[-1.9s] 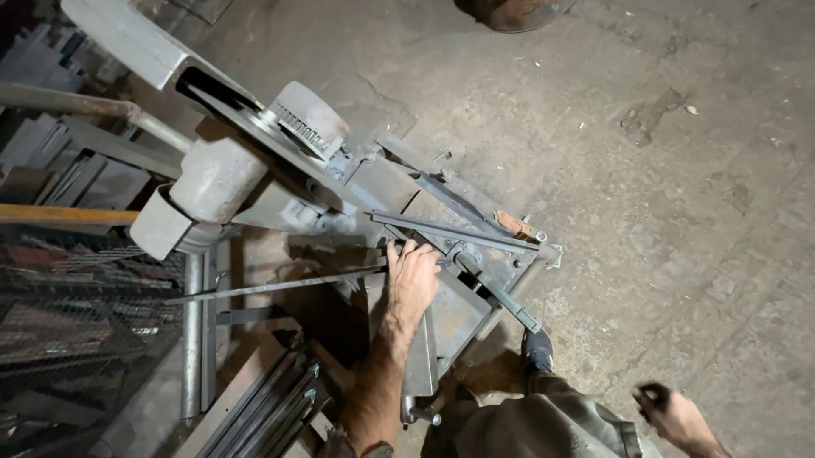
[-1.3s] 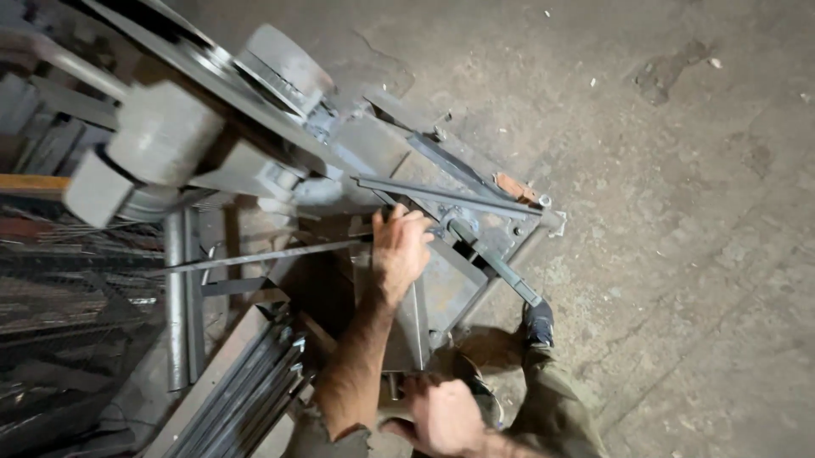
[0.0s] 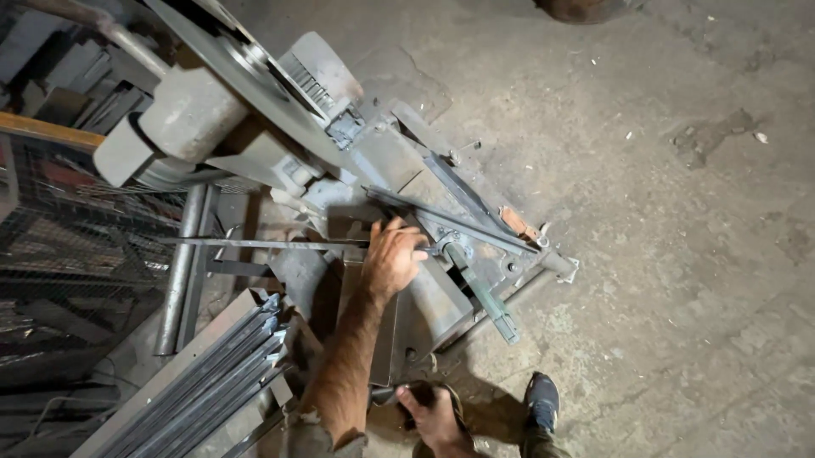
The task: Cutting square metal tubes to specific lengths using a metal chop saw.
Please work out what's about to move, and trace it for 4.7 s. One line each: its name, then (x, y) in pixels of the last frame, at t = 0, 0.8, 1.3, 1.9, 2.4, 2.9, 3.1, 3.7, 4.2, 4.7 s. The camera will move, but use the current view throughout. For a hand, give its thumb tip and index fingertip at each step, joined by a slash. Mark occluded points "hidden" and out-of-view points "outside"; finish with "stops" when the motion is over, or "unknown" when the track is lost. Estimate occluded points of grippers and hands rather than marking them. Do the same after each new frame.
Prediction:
metal vise screw handle: (388, 394) (386, 392) (384, 390) (378, 393) hidden hidden hidden hidden hidden (404, 379)
right hand: (399, 391)/(401, 397) (360, 409)/(367, 395) (391, 385)/(402, 390) (388, 403)/(392, 409) outside/(371, 450) unknown

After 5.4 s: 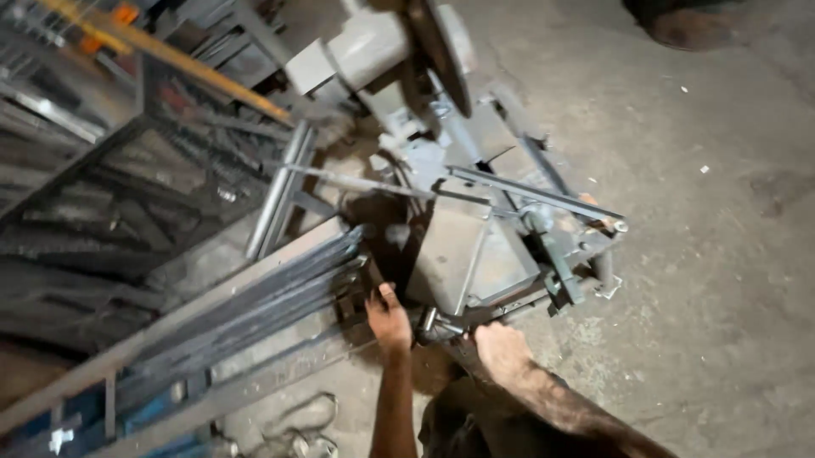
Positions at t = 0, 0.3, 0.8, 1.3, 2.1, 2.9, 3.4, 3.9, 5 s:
short dark metal bar: (535, 193) (535, 193) (535, 193) (535, 193) (545, 175) (633, 198) (596, 192) (577, 199) (572, 190)
grey chop saw head with lever handle: (420, 38) (420, 38) (420, 38) (420, 38) outside (431, 41) (480, 82) (468, 107) (460, 118)
metal vise screw handle: (439, 323) (440, 321) (436, 318) (427, 308) stops
left hand: (386, 282)/(382, 281) (372, 284)/(391, 293) (367, 277)/(385, 284) (382, 294)/(405, 305) outside (239, 76)/(335, 115) (491, 222)/(506, 196) (526, 273)/(516, 250) (500, 305)/(460, 325)
right hand: (473, 336)/(482, 340) (479, 331)/(485, 335) (470, 335)/(487, 336) (485, 348)/(502, 348) (603, 196)/(616, 205) (683, 244)/(683, 253) (650, 214)/(641, 211) (624, 201)/(618, 204) (637, 192)/(602, 178)

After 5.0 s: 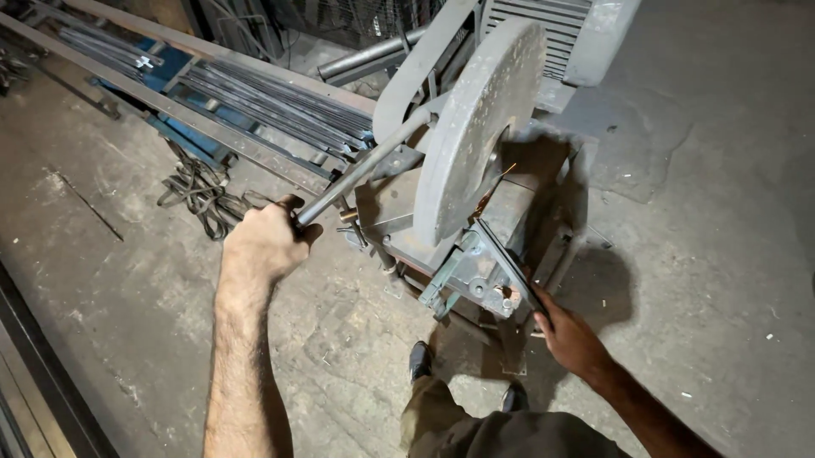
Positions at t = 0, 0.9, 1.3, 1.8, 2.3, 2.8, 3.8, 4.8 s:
short dark metal bar: (512, 268) (514, 265) (516, 265) (517, 262) (519, 260) (522, 262) stops
left hand: (321, 229)/(297, 215) (326, 225)/(299, 215) (327, 224)/(300, 215) (329, 219)/(300, 219) (332, 219)/(303, 218) (332, 217)/(302, 221) (337, 218)/(302, 228) (329, 223)/(300, 223)
right hand: (536, 316)/(536, 284) (534, 312)/(536, 266) (542, 315)/(539, 267) (546, 311)/(541, 262) (550, 310)/(540, 263) (552, 310)/(541, 262) (560, 306)/(546, 257) (559, 311)/(545, 259)

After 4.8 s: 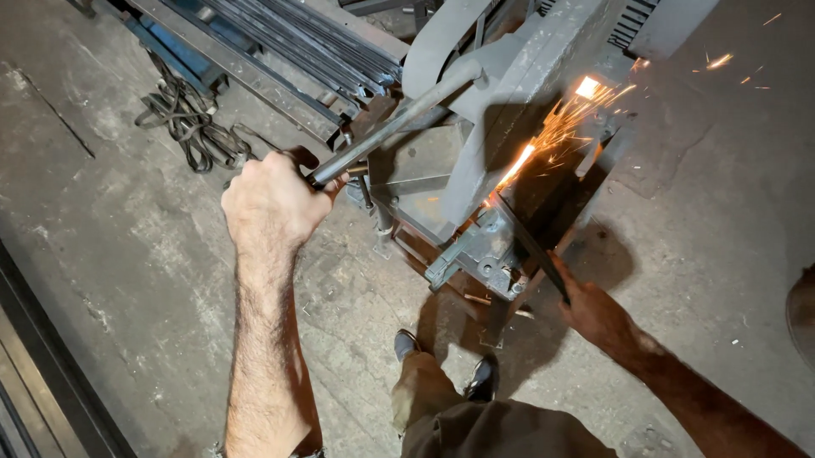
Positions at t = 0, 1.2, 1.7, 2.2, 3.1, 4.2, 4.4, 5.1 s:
left hand: (341, 179)/(308, 174) (340, 181)/(308, 178) (338, 183)/(303, 182) (334, 185)/(305, 181) (332, 188)/(307, 181) (330, 191)/(309, 184) stops

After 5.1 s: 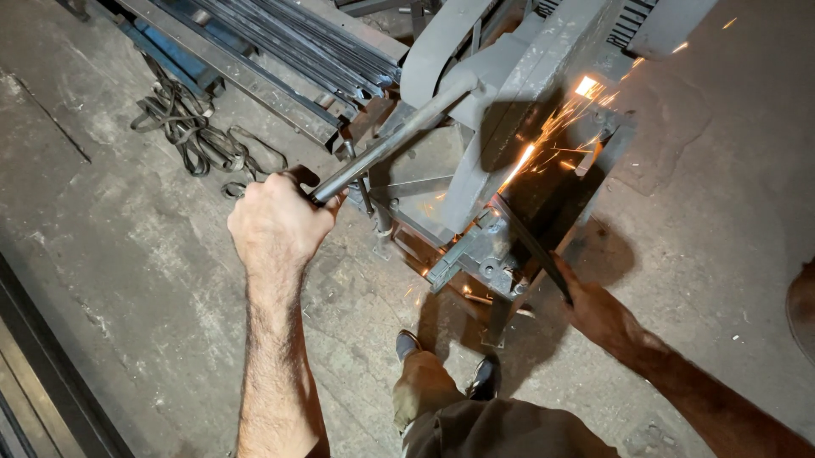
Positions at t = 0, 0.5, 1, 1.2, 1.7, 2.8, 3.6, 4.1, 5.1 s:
left hand: (332, 196)/(310, 188) (334, 196)/(308, 189) (334, 197)/(308, 194) (336, 195)/(307, 188) (335, 201)/(309, 198) (335, 196)/(303, 211) (337, 198)/(300, 214) stops

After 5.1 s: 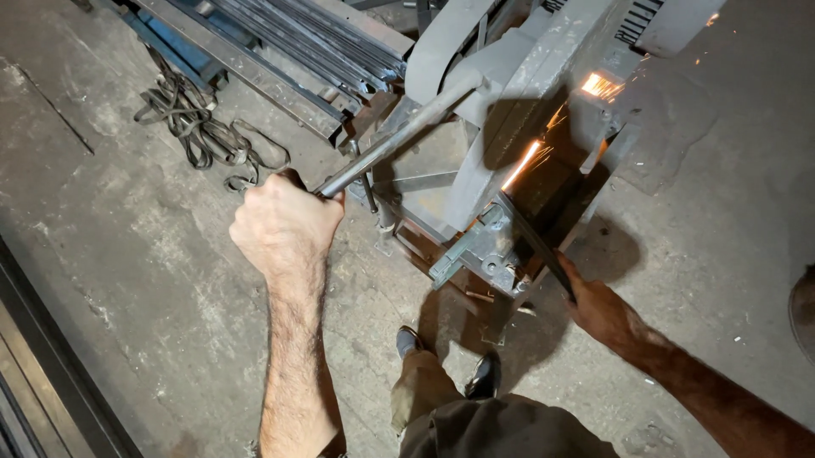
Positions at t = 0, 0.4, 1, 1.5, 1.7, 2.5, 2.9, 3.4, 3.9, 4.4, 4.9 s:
left hand: (336, 187)/(296, 209) (334, 188)/(296, 208) (332, 189)/(297, 212) (330, 191)/(296, 208) (329, 193)/(296, 211) (327, 194)/(298, 212) (325, 191)/(298, 211) (322, 197)/(296, 210) (325, 200)/(296, 215) (321, 203)/(293, 213) (312, 204)/(292, 218)

